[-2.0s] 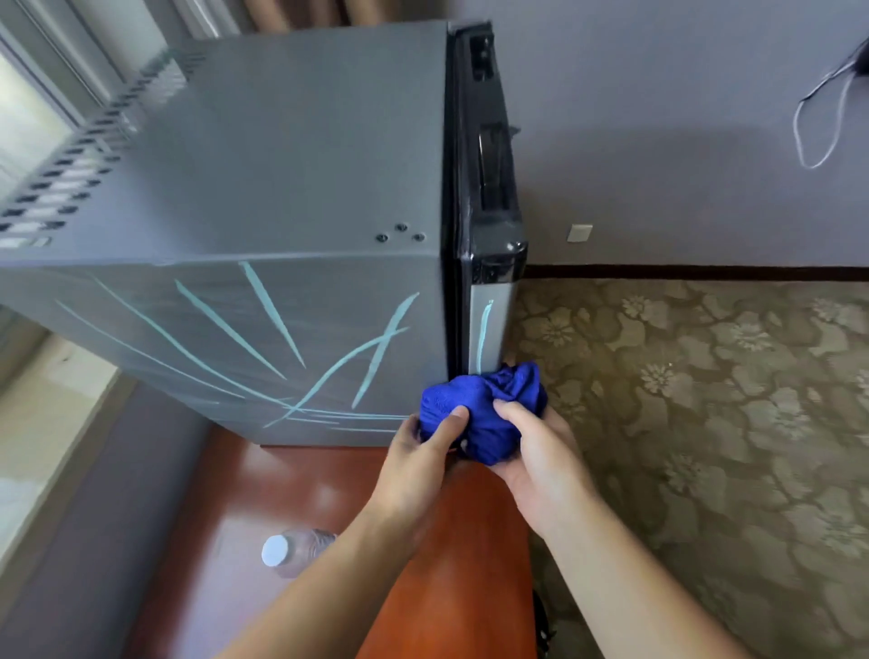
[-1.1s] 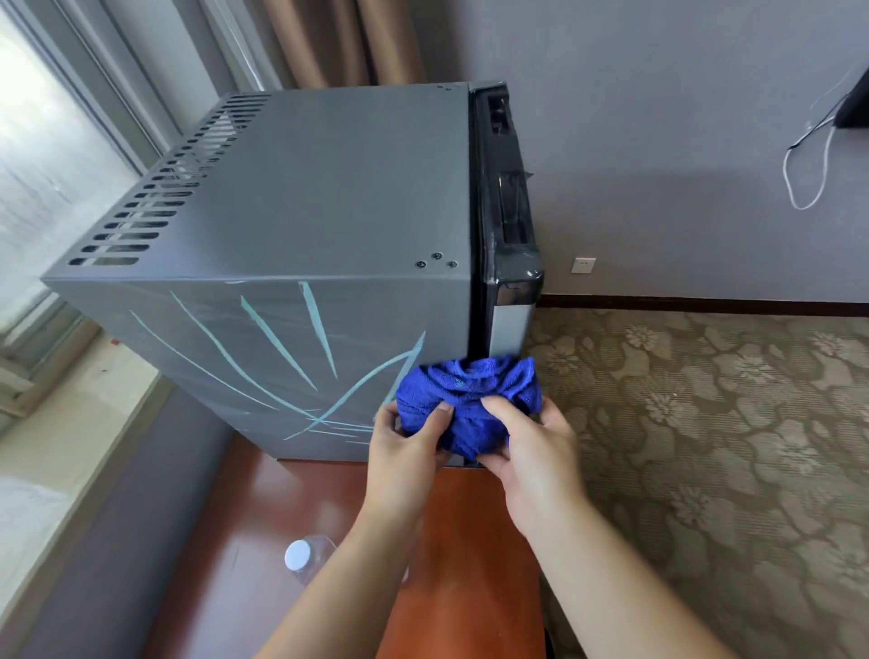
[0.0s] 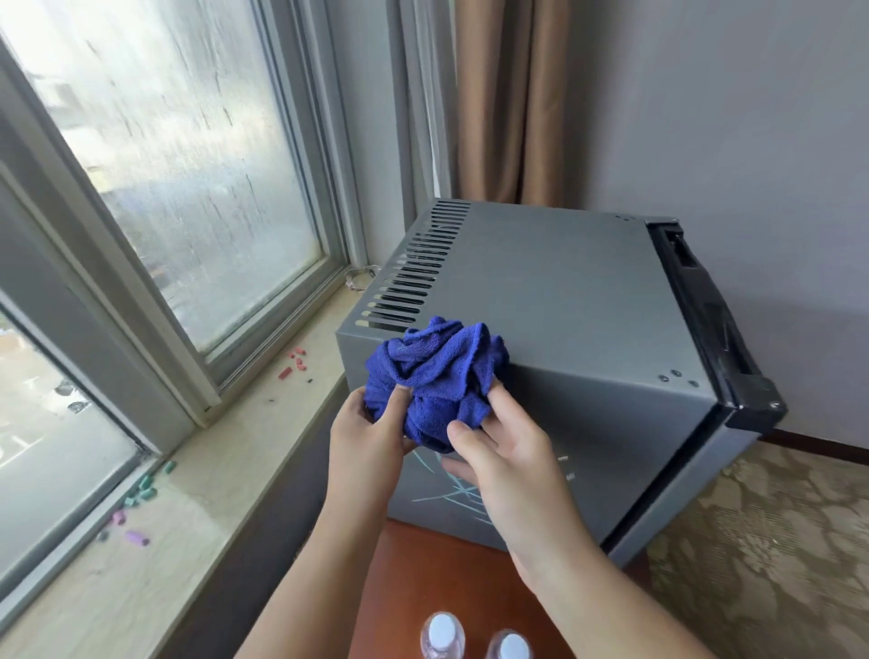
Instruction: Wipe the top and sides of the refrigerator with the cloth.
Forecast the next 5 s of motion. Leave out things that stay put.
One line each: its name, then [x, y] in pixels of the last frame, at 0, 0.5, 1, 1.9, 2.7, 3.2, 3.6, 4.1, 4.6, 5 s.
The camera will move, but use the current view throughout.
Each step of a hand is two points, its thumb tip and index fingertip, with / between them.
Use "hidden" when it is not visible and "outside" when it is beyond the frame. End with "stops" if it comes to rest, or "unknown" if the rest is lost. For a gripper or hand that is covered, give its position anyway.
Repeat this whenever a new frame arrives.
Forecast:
blue cloth: [434, 380] [371, 367] [538, 432] [546, 462] [400, 435] [628, 521] [595, 524] [392, 471] [390, 446] [541, 522]
left hand: [410, 386]/[409, 395] [345, 374]/[340, 374] [511, 428]/[485, 415] [509, 455]/[479, 458] [381, 420]/[371, 415] [620, 531]/[591, 500] [579, 518]/[556, 510] [364, 461]/[360, 454] [364, 436]/[344, 415] [511, 516]/[510, 507]
right hand: [455, 429]/[452, 364] [391, 418]/[383, 360] [596, 428]/[567, 414] [566, 448]/[558, 450] [430, 434]/[431, 426] [653, 519]/[651, 518] [610, 517]/[615, 512] [400, 467]/[401, 464] [420, 447]/[414, 448] [565, 514]/[562, 512]

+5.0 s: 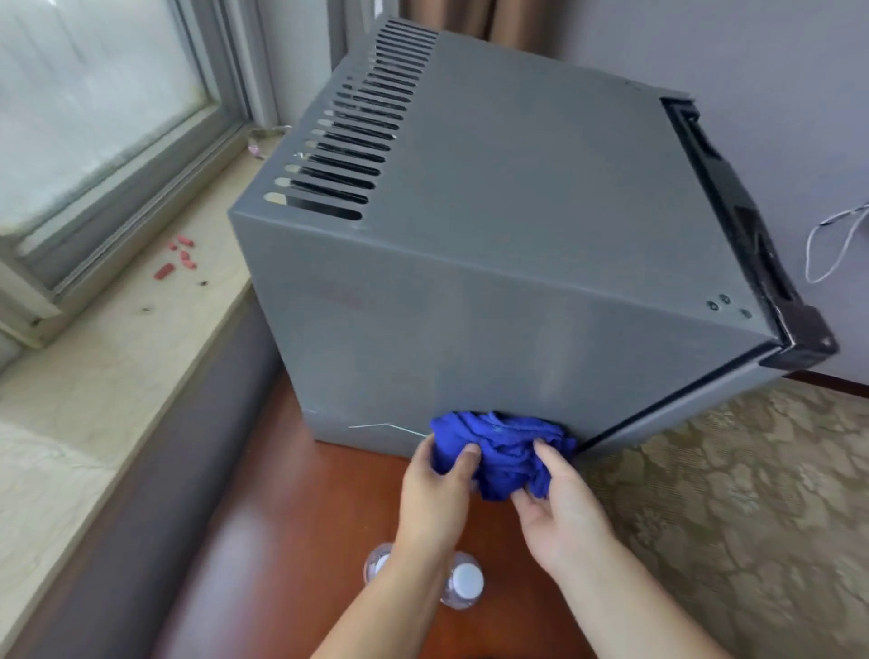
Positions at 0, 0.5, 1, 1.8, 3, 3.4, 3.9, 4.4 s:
blue cloth: [501, 451] [564, 474] [374, 440] [435, 459] [360, 457] [366, 459] [541, 472] [605, 468]
left hand: [470, 448]/[468, 437] [533, 475]/[533, 467] [347, 440]/[352, 421] [416, 458]/[425, 453] [333, 456]/[339, 446] [346, 457]/[361, 459] [523, 468]/[547, 462] [573, 457]/[582, 463]
right hand: [527, 442]/[521, 436] [586, 465]/[580, 458] [396, 438]/[386, 427] [468, 459]/[468, 458] [378, 463]/[366, 459] [381, 463]/[374, 467] [560, 473]/[563, 470] [634, 471]/[623, 452]

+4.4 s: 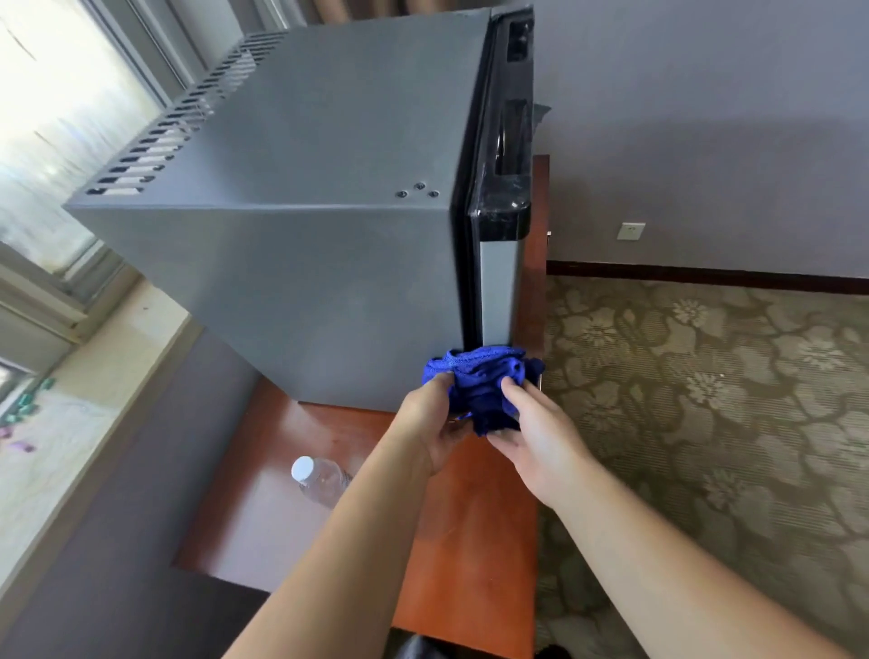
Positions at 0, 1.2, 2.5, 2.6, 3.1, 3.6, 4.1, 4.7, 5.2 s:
blue cloth: [482, 385] [447, 114] [530, 8] outside outside [489, 4] outside outside [507, 67]
left hand: [455, 378]/[469, 385] [400, 120]/[351, 17] [512, 46]/[505, 14] [497, 23]/[493, 4] outside outside outside outside [503, 32]/[485, 33]
right hand: [500, 381]/[493, 367] [497, 93]/[490, 85] [553, 57]/outside [529, 31]/outside outside [476, 1]/outside outside/[481, 9] outside [498, 77]/[472, 80]

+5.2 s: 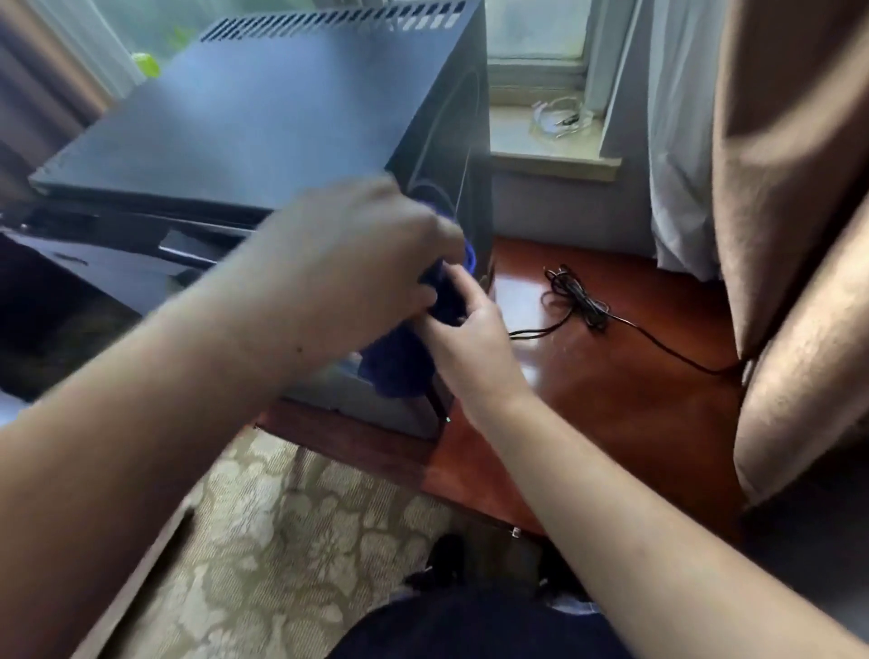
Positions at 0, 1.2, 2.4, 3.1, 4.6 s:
blue cloth: [421, 319] [440, 379] [428, 155] [457, 407] [459, 193]
left hand: [428, 285]/[442, 259] [432, 420]/[442, 423] [452, 244]/[476, 239] [456, 423]/[468, 438] [439, 151]/[417, 110]
right hand: [406, 307]/[412, 270] [436, 385]/[431, 370] [414, 148]/[432, 128] [453, 401]/[451, 393] [484, 117]/[459, 197]

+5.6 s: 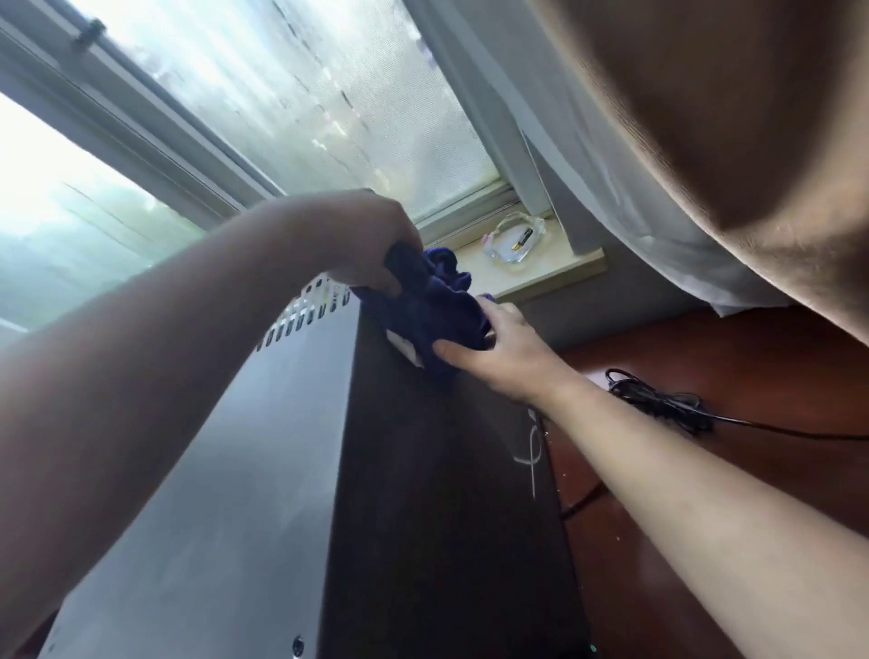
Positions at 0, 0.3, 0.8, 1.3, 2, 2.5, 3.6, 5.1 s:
blue cloth: [432, 306] [435, 347] [509, 529] [530, 428] [551, 464] [582, 612] [550, 450] [485, 564]
left hand: [395, 288]/[410, 265] [395, 348]/[419, 322] [481, 511]/[496, 487] [511, 415]/[518, 402] [531, 441]/[535, 426] [551, 547]/[553, 538] [523, 432]/[524, 421] [436, 510]/[437, 464]
right hand: [437, 353]/[446, 318] [437, 395]/[469, 359] [518, 572]/[533, 528] [534, 460]/[536, 437] [553, 492]/[549, 471] [574, 637]/[565, 620] [545, 478]/[543, 457] [496, 565]/[488, 561]

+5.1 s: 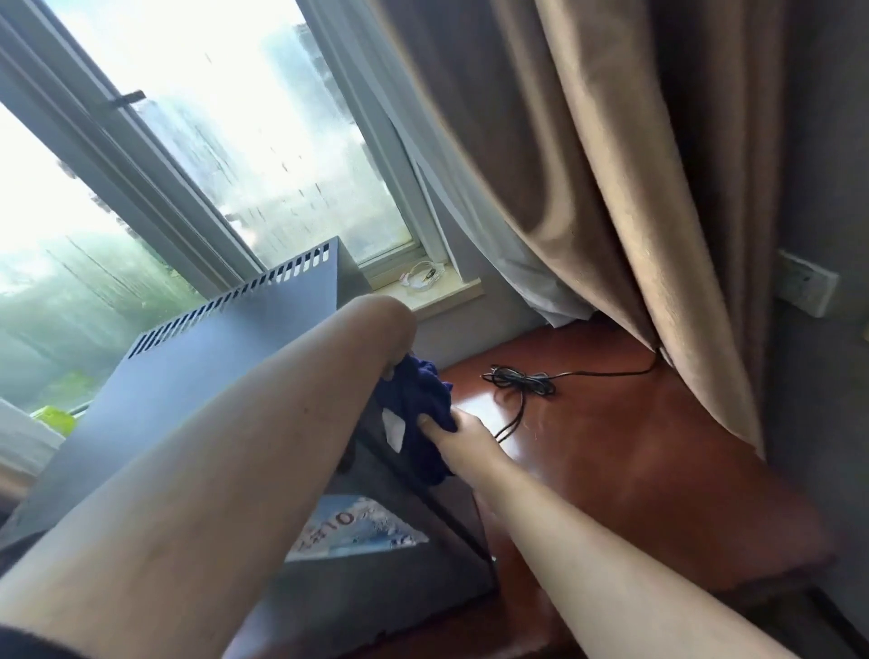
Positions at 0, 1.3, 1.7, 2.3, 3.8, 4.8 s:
blue cloth: [415, 412] [337, 291] [208, 380] [16, 519] [105, 389] [137, 431]
left hand: [387, 365]/[384, 352] [309, 293]/[310, 282] [182, 394]/[204, 355] outside/[17, 504] [102, 401]/[119, 379] [120, 450]/[145, 422]
right hand: [422, 414]/[417, 413] [363, 311]/[356, 308] [207, 407]/[207, 363] [22, 559]/[20, 500] [103, 416]/[106, 390] [140, 438]/[139, 413]

